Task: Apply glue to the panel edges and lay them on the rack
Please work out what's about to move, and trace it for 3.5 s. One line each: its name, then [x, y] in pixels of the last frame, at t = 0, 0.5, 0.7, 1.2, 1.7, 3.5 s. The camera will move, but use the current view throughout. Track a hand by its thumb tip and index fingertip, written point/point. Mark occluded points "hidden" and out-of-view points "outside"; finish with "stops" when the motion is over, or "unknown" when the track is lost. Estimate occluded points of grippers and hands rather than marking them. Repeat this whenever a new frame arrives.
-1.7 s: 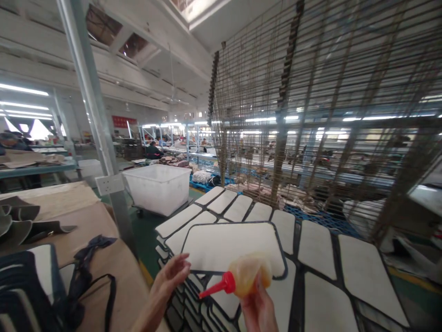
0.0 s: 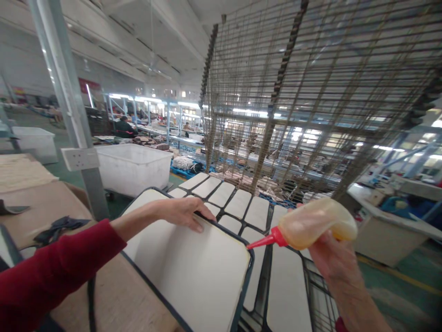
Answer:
glue squeeze bottle with red nozzle: [312, 224] [320, 230] [322, 234] [321, 245] [319, 249] [315, 251]
white panel with dark trim: [188, 263] [186, 271] [188, 270] [187, 267] [184, 257] [195, 256]
left hand: [200, 233]/[215, 226] [202, 234]/[214, 228] [205, 234]/[214, 230] [207, 231]/[214, 228] [204, 226]/[214, 225] [203, 221]/[209, 219]
right hand: [323, 227]/[317, 206] [331, 234]/[326, 212] [332, 240]/[324, 216] [331, 249]/[324, 222] [327, 253]/[318, 226] [316, 255]/[321, 246]

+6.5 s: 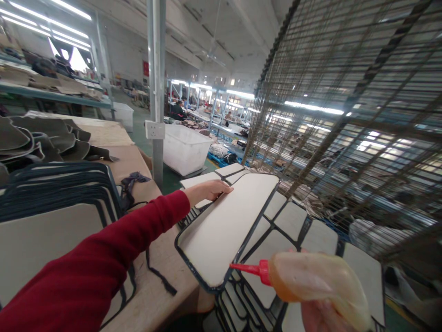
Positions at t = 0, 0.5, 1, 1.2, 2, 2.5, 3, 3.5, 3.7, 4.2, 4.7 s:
glue squeeze bottle with red nozzle: hidden hidden [303, 272] [321, 233] [325, 255] [327, 268] [330, 286] [339, 240] [293, 251] [282, 245] [377, 321]
white panel with dark trim: [228, 226] [227, 221] [227, 216] [231, 225] [244, 240] [256, 248] [264, 255] [259, 246] [254, 235] [252, 239] [263, 233]
left hand: [236, 193]/[233, 193] [236, 188]/[231, 187] [233, 186]/[227, 186] [239, 189]/[232, 191] [252, 210]/[255, 205] [262, 216]/[267, 208] [269, 224]/[271, 216] [263, 218]/[269, 212] [258, 213]/[263, 207] [260, 217]/[266, 213] [267, 216]/[268, 205]

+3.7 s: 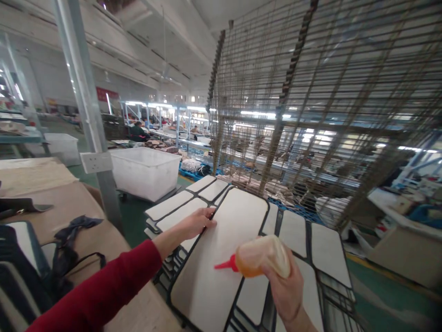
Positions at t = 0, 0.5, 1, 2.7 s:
glue squeeze bottle with red nozzle: [258, 256] [246, 255] [331, 297] outside
white panel with dark trim: [221, 254] [221, 258] [235, 244] outside
left hand: [220, 228]/[227, 219] [225, 231]/[232, 223] [235, 226]/[235, 214] [330, 317]/[335, 315]
right hand: [267, 249]/[279, 234] [252, 248]/[269, 234] [348, 315]/[356, 305] outside

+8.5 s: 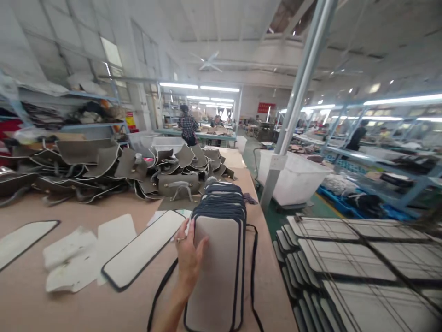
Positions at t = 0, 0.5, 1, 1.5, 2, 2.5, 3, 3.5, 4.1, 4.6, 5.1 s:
white panel with dark trim: [214, 272] [215, 271] [251, 291] outside outside outside outside outside outside outside outside
left hand: [203, 231]/[193, 217] [204, 235]/[193, 231] [237, 262]/[231, 249] outside outside unknown

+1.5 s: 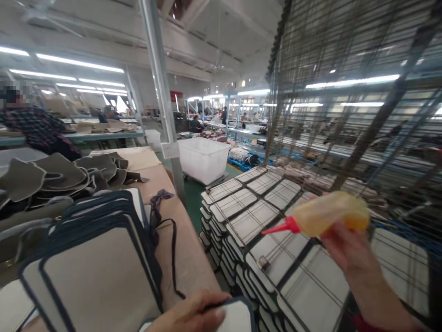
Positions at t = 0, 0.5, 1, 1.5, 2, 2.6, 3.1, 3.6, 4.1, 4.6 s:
glue squeeze bottle with red nozzle: [325, 214] [360, 213] [343, 216] [305, 213] [304, 219] [345, 234] [359, 246] [352, 250] [344, 255] [348, 260]
white panel with dark trim: [224, 319] [228, 286] [224, 262] [200, 268] [196, 276] [200, 276] [204, 274] [199, 268] [200, 259] [203, 253]
left hand: [220, 319]/[231, 304] [271, 269]/[271, 276] [262, 265]/[272, 274] [237, 267]/[247, 275] [237, 275]/[251, 286] [241, 256]/[245, 259] [241, 239]/[239, 244] [238, 234]/[234, 238] [237, 225]/[235, 229] [236, 221]/[233, 225]
right hand: [324, 215]/[323, 199] [360, 219]/[369, 193] [357, 214]/[333, 190] [307, 207]/[298, 184] [306, 213]/[295, 191] [360, 239]/[341, 204] [365, 251]/[367, 220] unknown

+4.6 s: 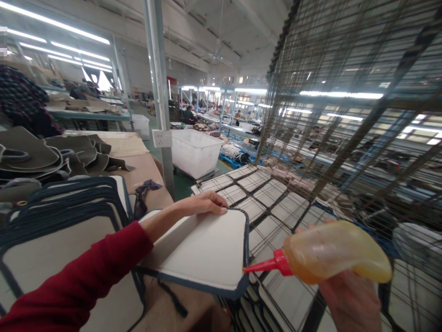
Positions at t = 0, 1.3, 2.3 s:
glue squeeze bottle with red nozzle: [331, 253] [360, 255] [321, 234]
white panel with dark trim: [195, 244] [210, 245] [207, 250]
left hand: [230, 214]/[226, 218] [234, 197]/[226, 199] [224, 197]/[216, 198]
right hand: [341, 258]/[332, 226] [359, 255]/[386, 248] [324, 235]/[334, 229]

